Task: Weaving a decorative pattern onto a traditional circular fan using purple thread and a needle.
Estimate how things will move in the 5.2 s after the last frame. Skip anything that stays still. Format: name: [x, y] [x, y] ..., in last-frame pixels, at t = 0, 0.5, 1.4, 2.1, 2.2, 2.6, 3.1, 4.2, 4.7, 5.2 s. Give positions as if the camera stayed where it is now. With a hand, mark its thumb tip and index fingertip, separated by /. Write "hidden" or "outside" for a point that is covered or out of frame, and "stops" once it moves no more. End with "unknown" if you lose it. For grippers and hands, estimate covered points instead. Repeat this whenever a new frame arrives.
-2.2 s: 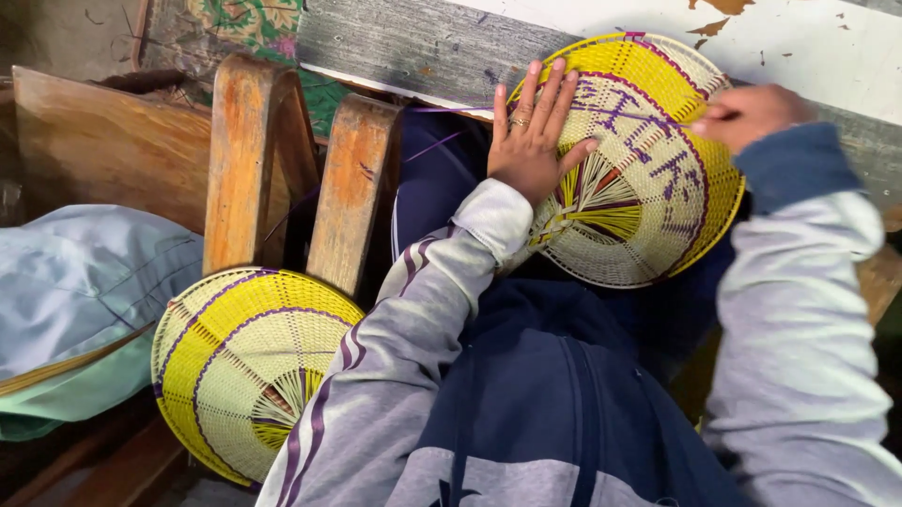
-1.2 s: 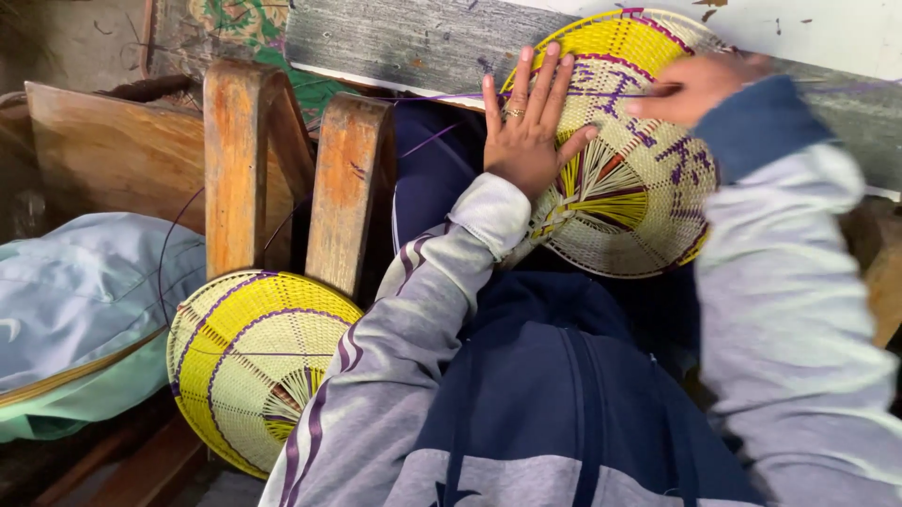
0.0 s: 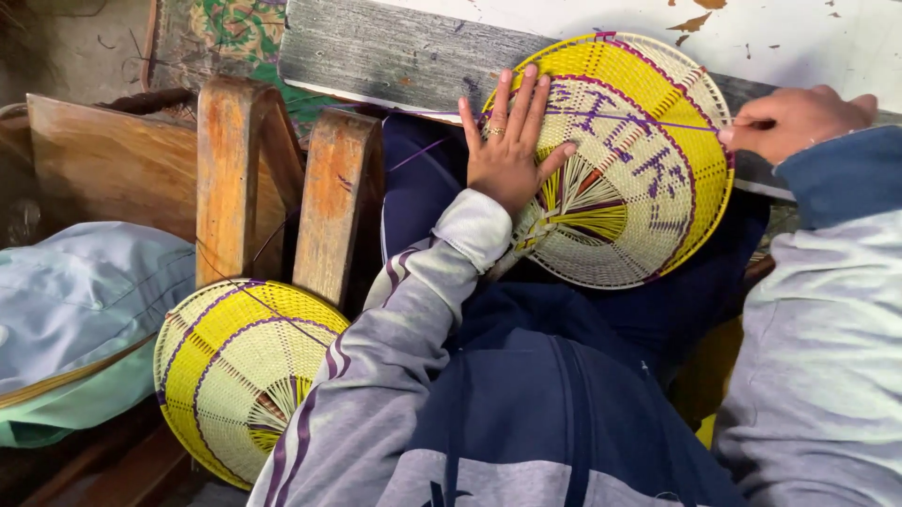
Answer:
purple thread: [641, 123] [586, 112] [607, 113] [565, 112] [558, 111] [587, 110] [607, 113] [604, 112] [602, 113] [781, 89]
thin wooden needle: hidden [765, 102] [696, 112] [727, 117] [732, 118] [749, 120] [686, 106] [794, 115] [784, 112] [731, 113]
right hand: [718, 131]/[736, 141] [637, 107]/[655, 124] [664, 128]/[684, 124] [589, 111]/[615, 116] [577, 111]/[595, 118] [623, 120]/[645, 114] [663, 117]/[679, 122] [650, 116]/[674, 122] [652, 117]/[667, 125] [607, 114]/[625, 119]

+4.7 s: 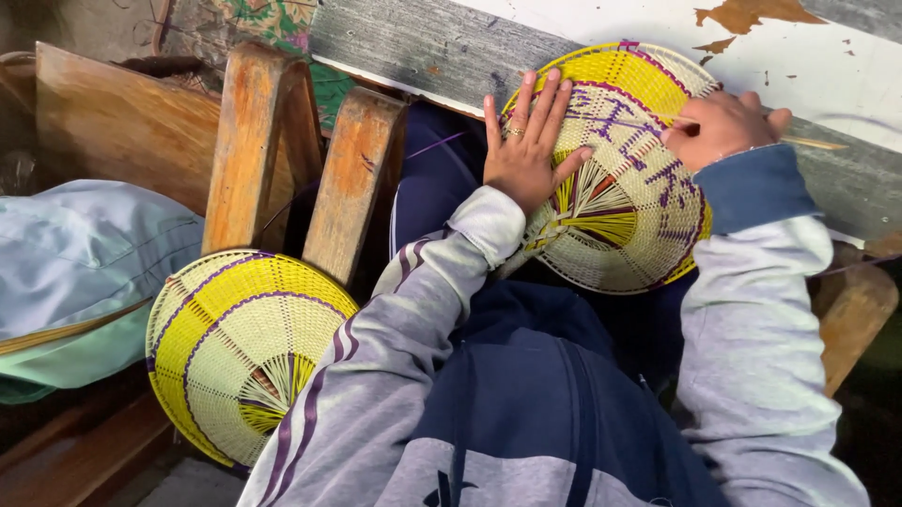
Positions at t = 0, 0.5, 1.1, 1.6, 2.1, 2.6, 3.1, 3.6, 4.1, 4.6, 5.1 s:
purple thread: [620, 124] [796, 117] [798, 126] [803, 131] [803, 127] [803, 126] [804, 128] [799, 128] stops
thin wooden needle: [796, 139] [746, 136] [638, 117] hidden hidden hidden hidden hidden hidden hidden hidden
left hand: [595, 150]/[568, 83] [595, 151]/[567, 83] [596, 153]/[566, 83] [597, 154]/[557, 82] [598, 153]/[558, 81] [598, 152]/[558, 81] [596, 152]/[557, 80] [565, 120]/[568, 12] [563, 120]/[572, 12] [563, 119]/[572, 14] [570, 119]/[571, 12]
right hand: [669, 132]/[682, 142] [625, 125]/[642, 132] [608, 121]/[628, 125] [611, 126]/[625, 128] [601, 119]/[621, 124] [608, 123]/[619, 124] [609, 124]/[619, 127] [597, 128]/[619, 129] stops

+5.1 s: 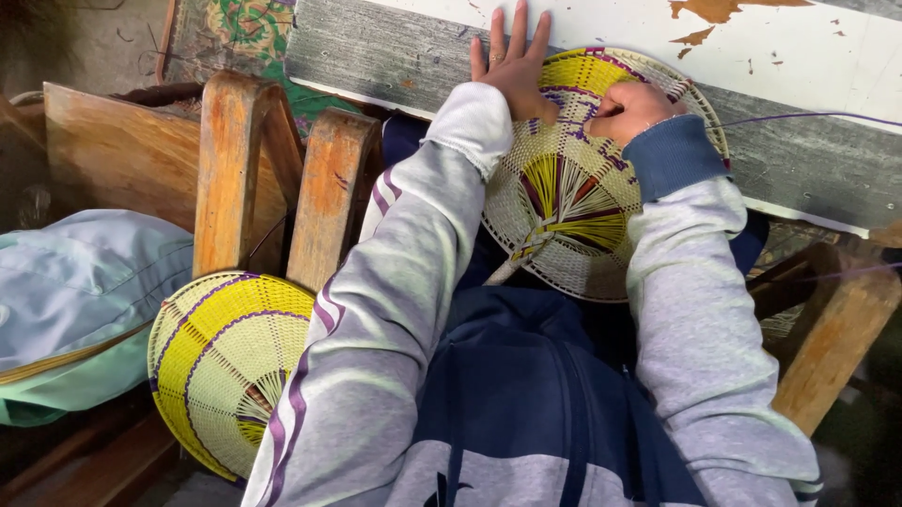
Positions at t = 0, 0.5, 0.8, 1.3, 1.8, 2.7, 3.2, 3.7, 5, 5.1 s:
purple thread: [786, 115] [793, 115] [793, 115] [796, 129] [731, 190] [574, 273] [588, 281] [569, 266] [574, 249] [561, 240]
thin wooden needle: hidden hidden hidden [699, 159] [641, 234] [632, 270] [627, 290] hidden hidden hidden
left hand: [553, 119]/[546, 11] [561, 120]/[549, 11] [563, 119]/[549, 11] [564, 115]/[547, 13] [606, 227]/[604, 225] [566, 264]/[569, 236] [582, 271]/[585, 264] [545, 242]/[540, 248] [533, 238]/[540, 238] [498, 209]/[505, 205]
right hand: [581, 126]/[605, 124] [580, 127]/[603, 125] [580, 126]/[603, 126] [590, 158]/[610, 164] [614, 233]/[622, 227] [584, 282]/[588, 273] [594, 286]/[599, 281] [601, 287]/[606, 280] [619, 280]/[625, 273] [625, 276]/[632, 270]

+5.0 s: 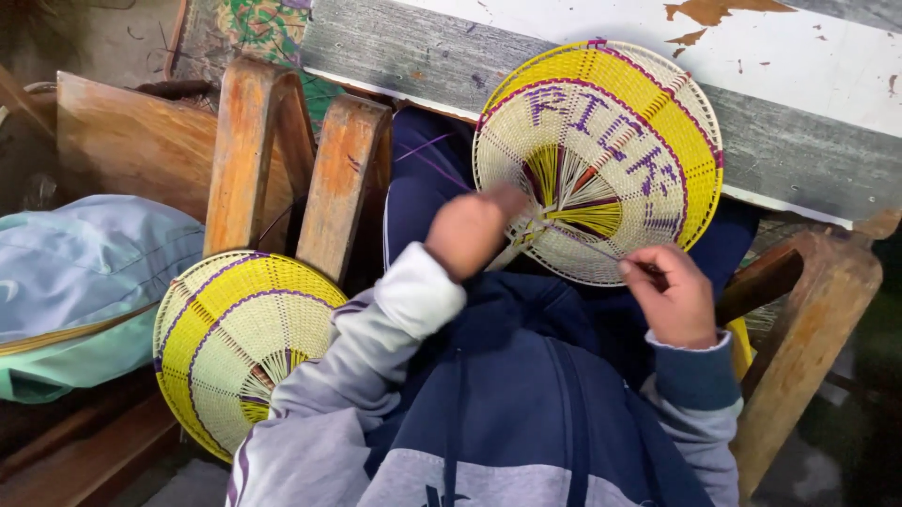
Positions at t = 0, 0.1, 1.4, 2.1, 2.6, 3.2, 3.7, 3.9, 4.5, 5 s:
purple thread: [578, 235] [566, 226] [442, 147] [536, 91] [424, 149] [425, 149] [424, 150] [428, 148] stops
thin wooden needle: hidden hidden hidden hidden [590, 117] [683, 108] [666, 95] [664, 89] [670, 86] hidden
left hand: [539, 223]/[545, 224] [505, 196]/[512, 192] [550, 162]/[555, 164] [548, 53]/[555, 55] [536, 113]/[536, 117] [534, 112]/[532, 115] [543, 110]/[527, 115] stops
right hand: [621, 266]/[627, 259] [627, 262]/[634, 256] [663, 202]/[649, 210] [582, 120]/[593, 127] [570, 117]/[593, 123] [577, 111]/[591, 118] [567, 117]/[588, 115] [568, 117]/[586, 115] [572, 117]/[594, 116] [575, 117]/[596, 117]

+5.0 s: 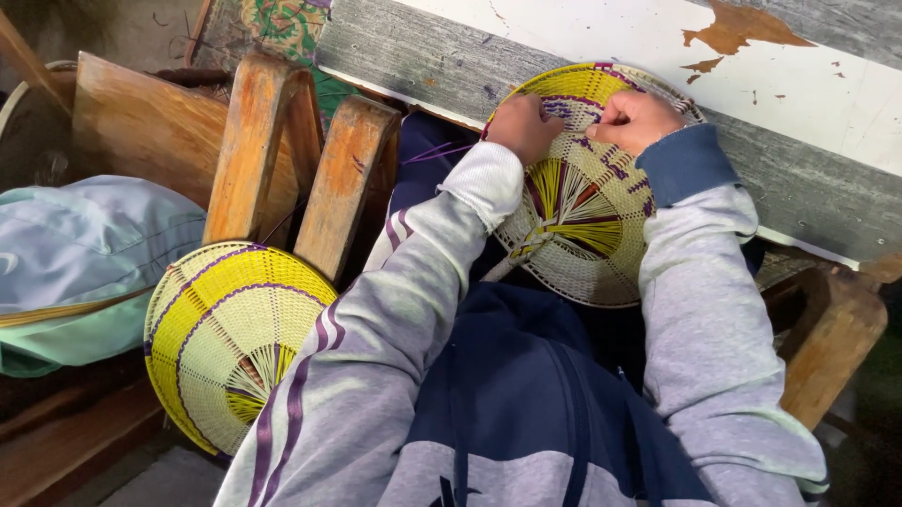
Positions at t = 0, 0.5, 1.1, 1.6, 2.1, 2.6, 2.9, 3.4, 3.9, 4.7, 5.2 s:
purple thread: [443, 149] [438, 152] [439, 151] [439, 150] [434, 154] [420, 156] [421, 156] [567, 113] [592, 123] [586, 122] [431, 121]
left hand: [560, 121]/[540, 124] [558, 125]/[542, 126] [559, 124]/[540, 124] [546, 129]/[541, 108] [544, 129]/[546, 119] [553, 136]/[536, 112] [557, 136]/[536, 107] [555, 122]/[560, 123] [564, 127]/[567, 133] [582, 127]/[580, 124] [573, 119]/[567, 121]
right hand: [586, 131]/[608, 132] [592, 130]/[601, 129] [609, 133]/[622, 134] [596, 124]/[617, 136] [595, 126]/[614, 132] [595, 129]/[615, 133] [594, 129]/[613, 133] [594, 128]/[614, 133] [596, 130]/[614, 134] [595, 128]/[613, 133] [589, 139]/[618, 149]

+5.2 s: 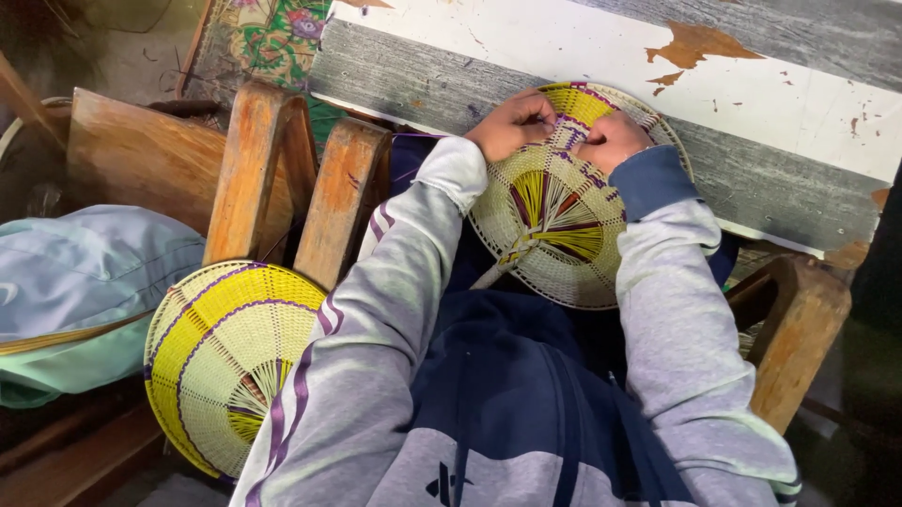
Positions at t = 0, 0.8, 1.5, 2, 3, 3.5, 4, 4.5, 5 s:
purple thread: [420, 135] [428, 135] [430, 134] [429, 134] [430, 135] [432, 139] [415, 137] [416, 139] [553, 129]
left hand: [553, 128]/[548, 130] [546, 124]/[543, 126] [547, 123]/[543, 127] [546, 123]/[543, 126] [548, 123]/[544, 124] [562, 138]/[563, 132] [545, 134]/[548, 105] [545, 135]/[548, 108] [558, 140]/[556, 124]
right hand: [570, 148]/[598, 155] [574, 150]/[598, 137] [573, 150]/[592, 137] [571, 146]/[593, 129] [569, 147]/[599, 155] [572, 134]/[590, 148] [562, 145]/[585, 145] [563, 143]/[582, 146] [561, 135]/[560, 138]

